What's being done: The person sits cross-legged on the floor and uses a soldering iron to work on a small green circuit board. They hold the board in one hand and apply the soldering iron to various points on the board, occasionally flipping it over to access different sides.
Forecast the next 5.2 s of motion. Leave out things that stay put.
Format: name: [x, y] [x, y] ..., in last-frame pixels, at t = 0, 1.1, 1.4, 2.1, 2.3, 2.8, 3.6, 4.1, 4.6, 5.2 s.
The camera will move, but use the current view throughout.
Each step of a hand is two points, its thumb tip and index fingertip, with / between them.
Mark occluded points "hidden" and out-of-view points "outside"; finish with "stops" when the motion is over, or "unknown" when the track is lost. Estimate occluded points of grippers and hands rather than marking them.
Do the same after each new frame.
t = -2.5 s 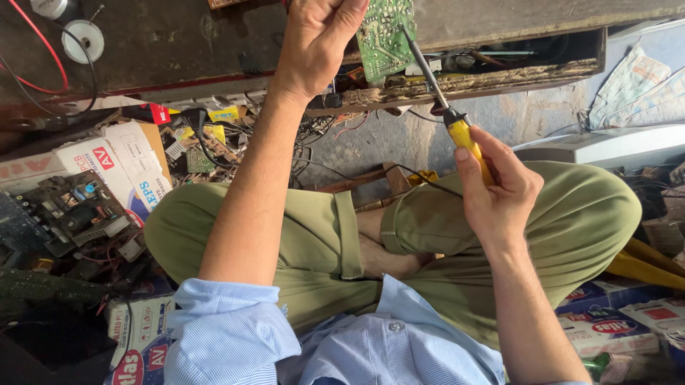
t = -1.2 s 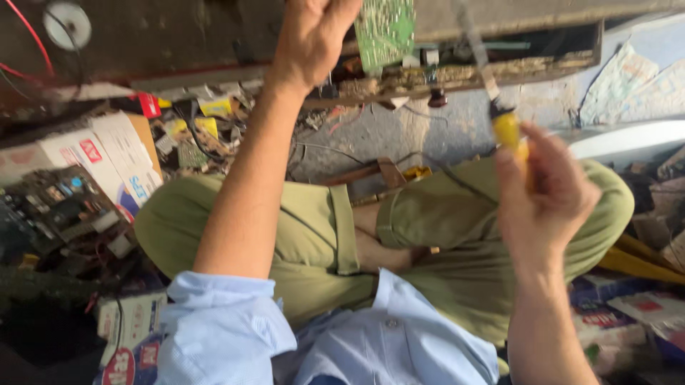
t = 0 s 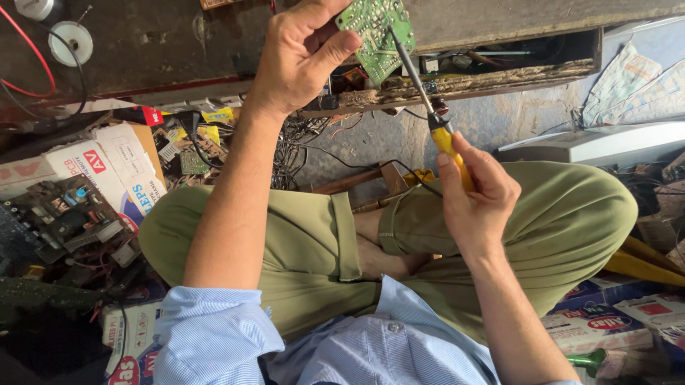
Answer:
small green circuit board: [378, 34] [379, 37] [374, 33] [382, 24] [383, 23] [384, 22] [383, 21] [386, 31] [388, 21] [388, 21]
yellow-handled soldering iron: [437, 122] [588, 71] [541, 87] [450, 117] [447, 113] [438, 112] [446, 112] [543, 92] [458, 110] [443, 111]
left hand: [358, 42]/outside [360, 36]/[354, 4] [359, 34]/outside [363, 47]/outside [364, 48]/outside [366, 50]/outside [367, 49]/outside [372, 47]/outside [371, 53]/outside [373, 53]/outside
right hand: [446, 159]/[457, 139] [592, 118]/[607, 98] [642, 51]/[650, 33] [463, 150]/[476, 129] [460, 147]/[471, 126] [450, 151]/[454, 130] [462, 149]/[473, 126] [547, 132]/[565, 115] [470, 142]/[484, 122] [459, 147]/[462, 128]

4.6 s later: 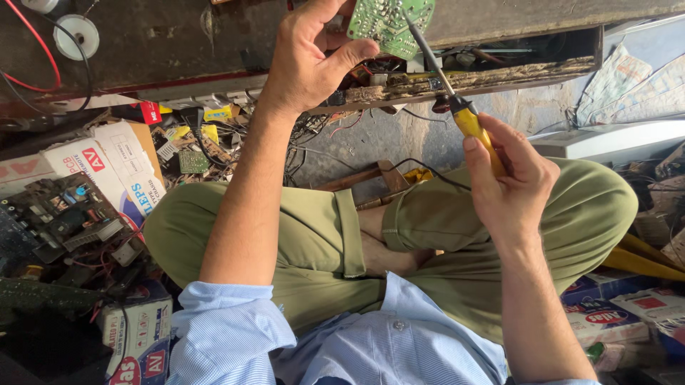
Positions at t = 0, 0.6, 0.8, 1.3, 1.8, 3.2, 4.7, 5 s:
yellow-handled soldering iron: [460, 107] [445, 109] [447, 110] [537, 101] hidden [448, 111] [568, 79] [539, 88]
right hand: [472, 139]/[486, 119] [460, 145]/[463, 126] [459, 141]/[465, 123] [556, 130]/[576, 106] [632, 44]/[644, 27] [461, 144]/[469, 127] [587, 117]/[596, 100] [548, 128]/[564, 111]

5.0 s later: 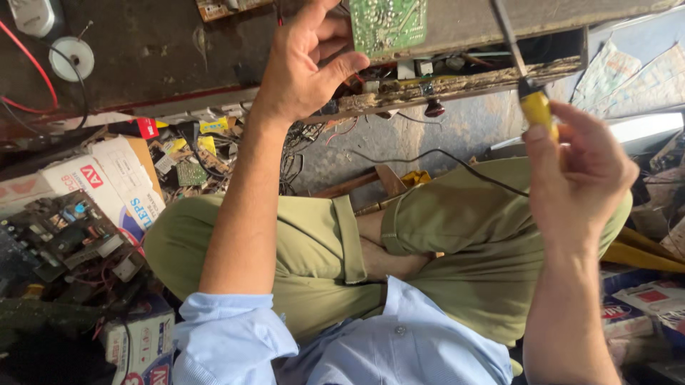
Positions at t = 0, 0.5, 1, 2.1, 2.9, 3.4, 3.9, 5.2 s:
yellow-handled soldering iron: [529, 89] [458, 118] [446, 111] [438, 117] [473, 108] [638, 18] hidden [436, 116]
left hand: [368, 59]/outside [369, 61]/outside [372, 65]/outside [376, 61]/[357, 2] [380, 69]/[353, 12] [385, 60]/outside [385, 63]/outside [383, 73]/[353, 12]
right hand: [540, 128]/[554, 111] [474, 150]/[483, 132] [461, 142]/[468, 126] [451, 149]/[455, 133] [493, 146]/[498, 128] [638, 81]/[649, 72] [641, 26]/[653, 12] [449, 149]/[451, 132]

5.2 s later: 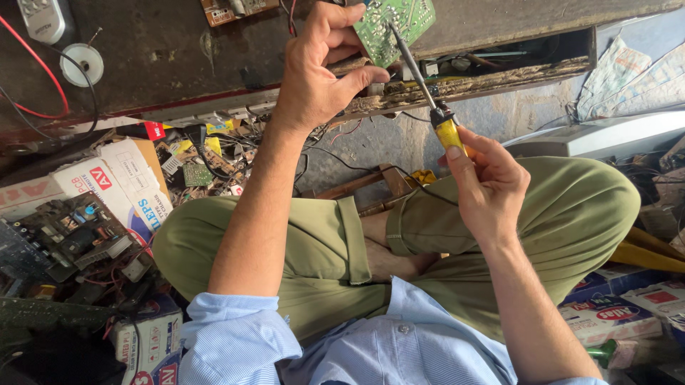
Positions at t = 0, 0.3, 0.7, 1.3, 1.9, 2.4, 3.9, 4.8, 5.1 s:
yellow-handled soldering iron: [441, 117] [441, 118] [453, 124] [522, 105] [469, 114] [463, 113] [565, 90] [554, 77] [492, 132]
left hand: [388, 74]/[358, 14] [388, 74]/[357, 14] [387, 74]/[359, 16] [380, 64]/[356, 5] [370, 57]/outside [383, 68]/[359, 3] [375, 56]/outside [365, 57]/outside [370, 61]/outside
right hand: [454, 150]/[457, 133] [454, 152]/[457, 135] [475, 157]/[481, 137] [535, 143]/[545, 126] [485, 146]/[493, 128] [478, 145]/[485, 128] [581, 125]/[594, 110] [563, 120]/[578, 101] [505, 162]/[515, 146]

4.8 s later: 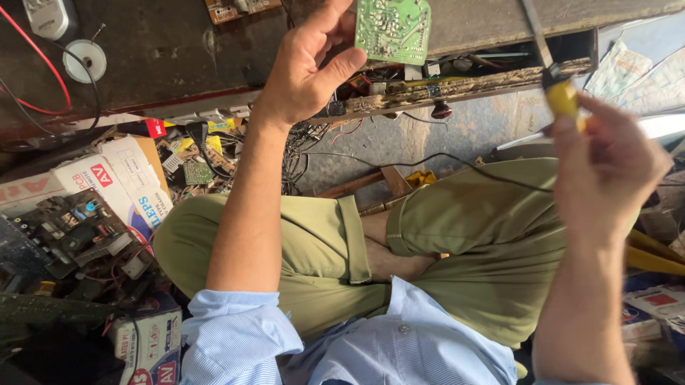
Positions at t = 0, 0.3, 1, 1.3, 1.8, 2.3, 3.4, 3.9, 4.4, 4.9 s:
small green circuit board: [393, 28] [389, 24] [383, 23] [382, 42] [384, 24] [387, 19] [395, 21] [396, 21] [396, 20] [387, 20]
yellow-handled soldering iron: [555, 78] [493, 132] [503, 116] [479, 118] [455, 124] [458, 125] [450, 123] [445, 120] [445, 118] [439, 113]
left hand: [367, 56]/outside [372, 61]/outside [359, 2]/[338, 11] [358, 30]/outside [372, 36]/outside [365, 16]/outside [365, 17]/outside [366, 19]/outside [369, 20]/outside [354, 11]/outside
right hand: [564, 121]/[579, 103] [506, 163]/[516, 146] [509, 151]/[516, 137] [487, 149]/[495, 131] [467, 154]/[474, 137] [469, 156]/[478, 137] [463, 152]/[470, 135] [458, 149]/[466, 131] [461, 149]/[464, 131] [454, 141]/[457, 125]

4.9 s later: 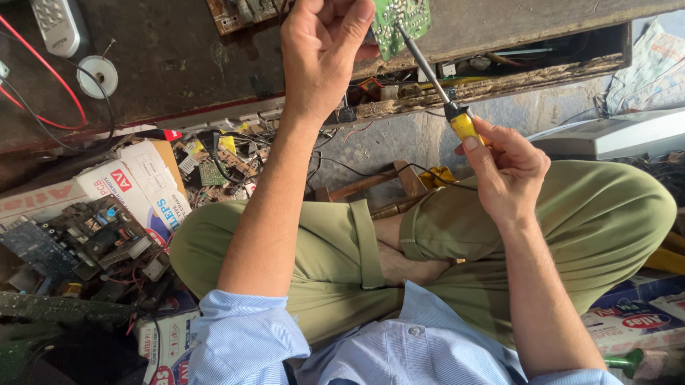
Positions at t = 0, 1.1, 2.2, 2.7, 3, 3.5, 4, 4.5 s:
small green circuit board: [399, 19] [398, 19] [393, 16] [386, 13] [388, 13] [395, 17] stops
yellow-handled soldering iron: [455, 111] [455, 110] [583, 80] [528, 95] [500, 103] [460, 114] stops
right hand: [471, 140]/[474, 124] [468, 138]/[473, 122] [623, 117]/[639, 94] [667, 25]/[680, 3] [651, 39]/[668, 15] [479, 144]/[490, 123] [475, 141]/[477, 122] [474, 143]/[477, 126]

